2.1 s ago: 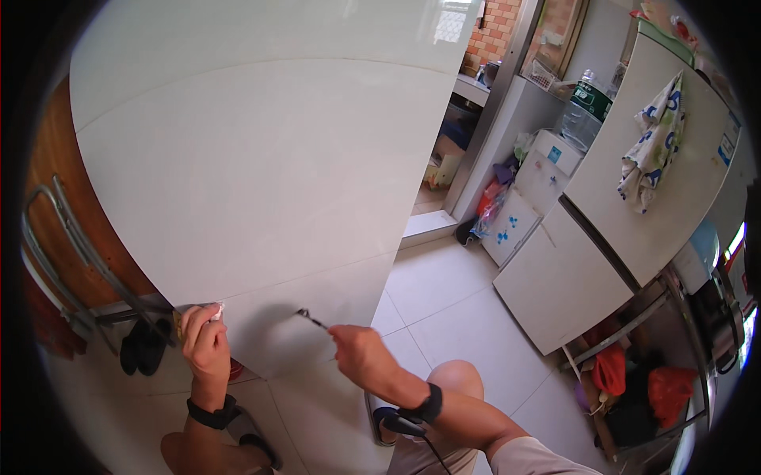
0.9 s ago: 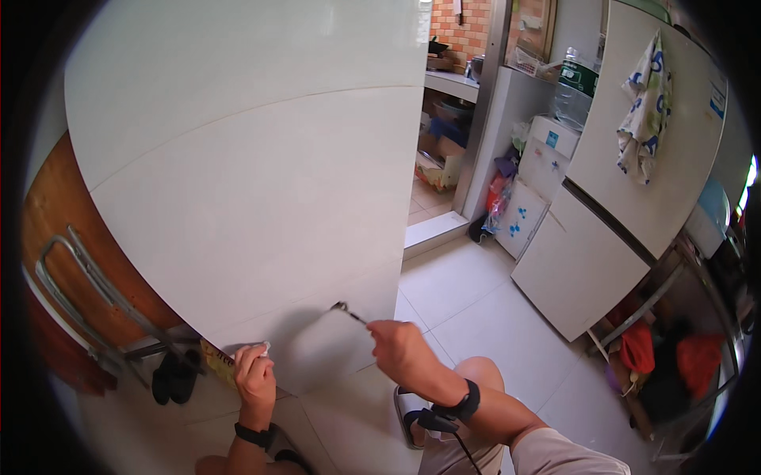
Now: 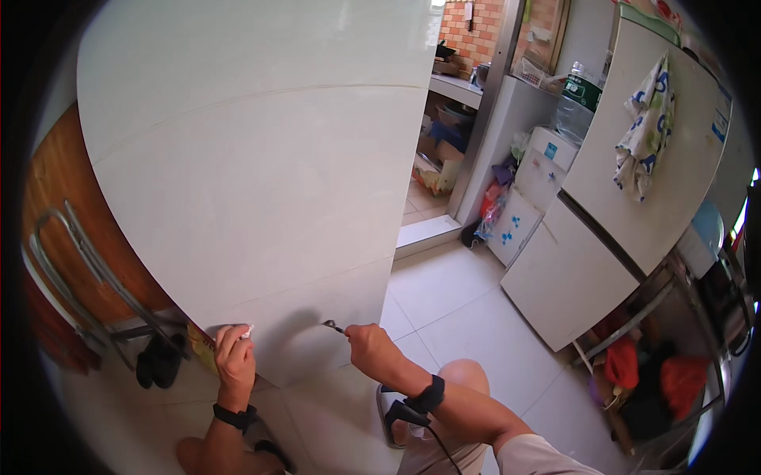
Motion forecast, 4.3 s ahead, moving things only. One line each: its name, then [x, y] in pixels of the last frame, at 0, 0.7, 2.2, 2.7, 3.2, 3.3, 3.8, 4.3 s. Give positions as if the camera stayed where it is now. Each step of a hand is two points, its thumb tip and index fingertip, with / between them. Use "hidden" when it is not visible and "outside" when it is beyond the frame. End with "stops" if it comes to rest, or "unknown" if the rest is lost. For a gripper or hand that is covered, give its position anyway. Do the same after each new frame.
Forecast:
metal rod tool with pronged head: [340, 330] hidden [266, 315] [266, 316] [336, 291] [356, 281] [344, 270] [348, 256]
small white chalk piece: [247, 332] [237, 336] [205, 311] [233, 323] [218, 330] [212, 329] [219, 331] [180, 253]
left hand: [248, 344]/[250, 348] [239, 339]/[240, 350] [209, 313]/[208, 326] [233, 328]/[233, 337] [221, 334]/[219, 344] [217, 333]/[214, 344] [222, 333]/[221, 346] [184, 260]/[178, 280]
right hand: [355, 339]/[350, 336] outside/[349, 451] [291, 334]/[283, 327] [297, 335]/[289, 324] [368, 312]/[360, 304] [383, 303]/[376, 291] [368, 298]/[364, 290] [359, 286]/[348, 300]

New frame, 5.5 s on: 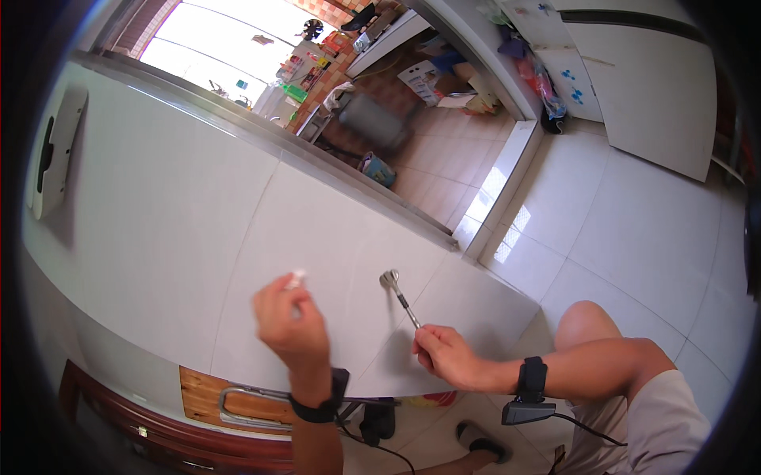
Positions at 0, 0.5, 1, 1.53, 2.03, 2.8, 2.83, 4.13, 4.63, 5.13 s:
metal rod tool with pronged head: [407, 308] [419, 274] [397, 244] [402, 325] [407, 316] [389, 333] [388, 324] [295, 380] [277, 375] [335, 352]
small white chalk piece: [295, 280] [376, 341] [386, 398] [393, 404] [395, 400] [399, 399] [398, 400] [397, 395] [392, 396] [388, 398]
left hand: [297, 292]/[301, 295] [378, 345]/[381, 351] [392, 401]/[391, 410] [400, 406]/[398, 415] [401, 402]/[399, 412] [404, 402]/[402, 410] [405, 402]/[402, 410] [405, 398]/[400, 403] [400, 400]/[397, 405] [397, 402]/[394, 407]
right hand: [417, 331]/[415, 350] [427, 301]/[422, 320] [413, 272]/[413, 298] [410, 345]/[412, 367] [411, 341]/[412, 360] [403, 351]/[412, 373] [404, 341]/[413, 364] [309, 385]/[323, 402] [294, 382]/[311, 398] [353, 359]/[367, 374]

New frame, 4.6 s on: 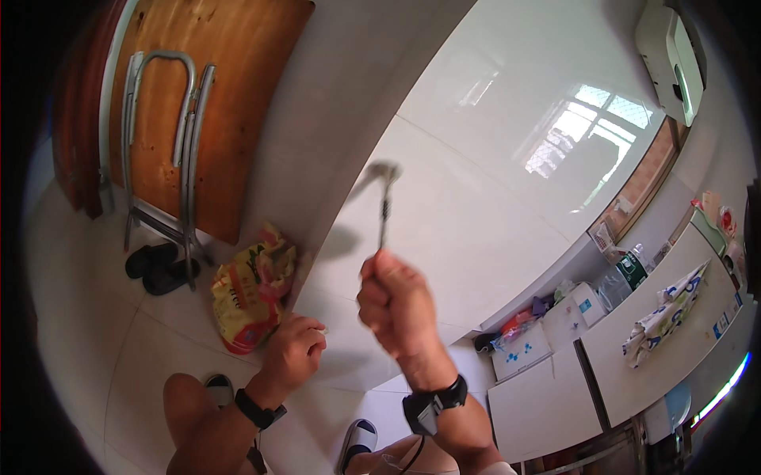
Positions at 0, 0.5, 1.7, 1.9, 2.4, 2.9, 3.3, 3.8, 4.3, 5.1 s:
metal rod tool with pronged head: [384, 218] [400, 273] [481, 291] [449, 318] [437, 318] [449, 323] [415, 325] [440, 326] [384, 289] [444, 277]
small white chalk piece: [321, 332] [320, 330] [307, 319] [296, 306] [500, 241] [470, 250] [319, 253] [324, 329] [317, 311] [312, 307]
left hand: [317, 342]/[318, 344] [316, 341]/[317, 343] [304, 329]/[304, 334] [293, 313]/[291, 321] [490, 245]/[495, 252] [456, 248]/[466, 259] [312, 258]/[312, 270] [319, 336]/[318, 343] [311, 324]/[313, 325] [309, 320]/[311, 321]
right hand: [384, 247]/[369, 274] [404, 296]/[391, 316] [474, 303]/[460, 316] [440, 332]/[425, 344] [435, 335]/[417, 341] [443, 336]/[425, 344] [412, 344]/[394, 355] [420, 341]/[405, 353] [380, 305]/[365, 324] [433, 296]/[410, 311]

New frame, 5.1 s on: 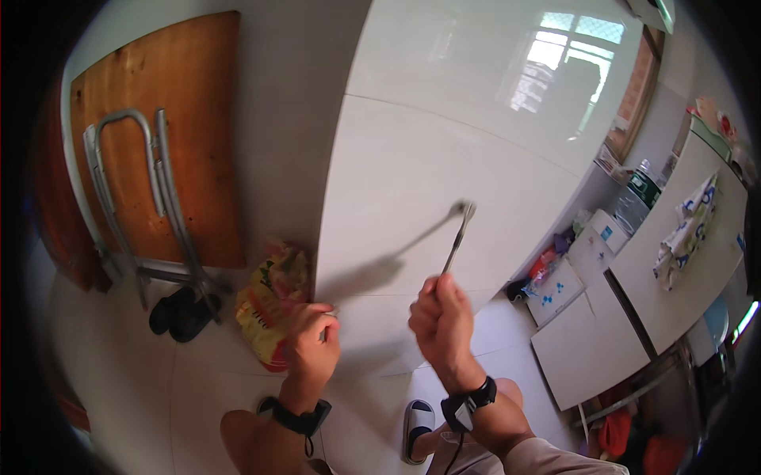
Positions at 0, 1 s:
metal rod tool with pronged head: [454, 248] [437, 313]
right hand: [448, 271]/[428, 292] [430, 327]/[420, 345]

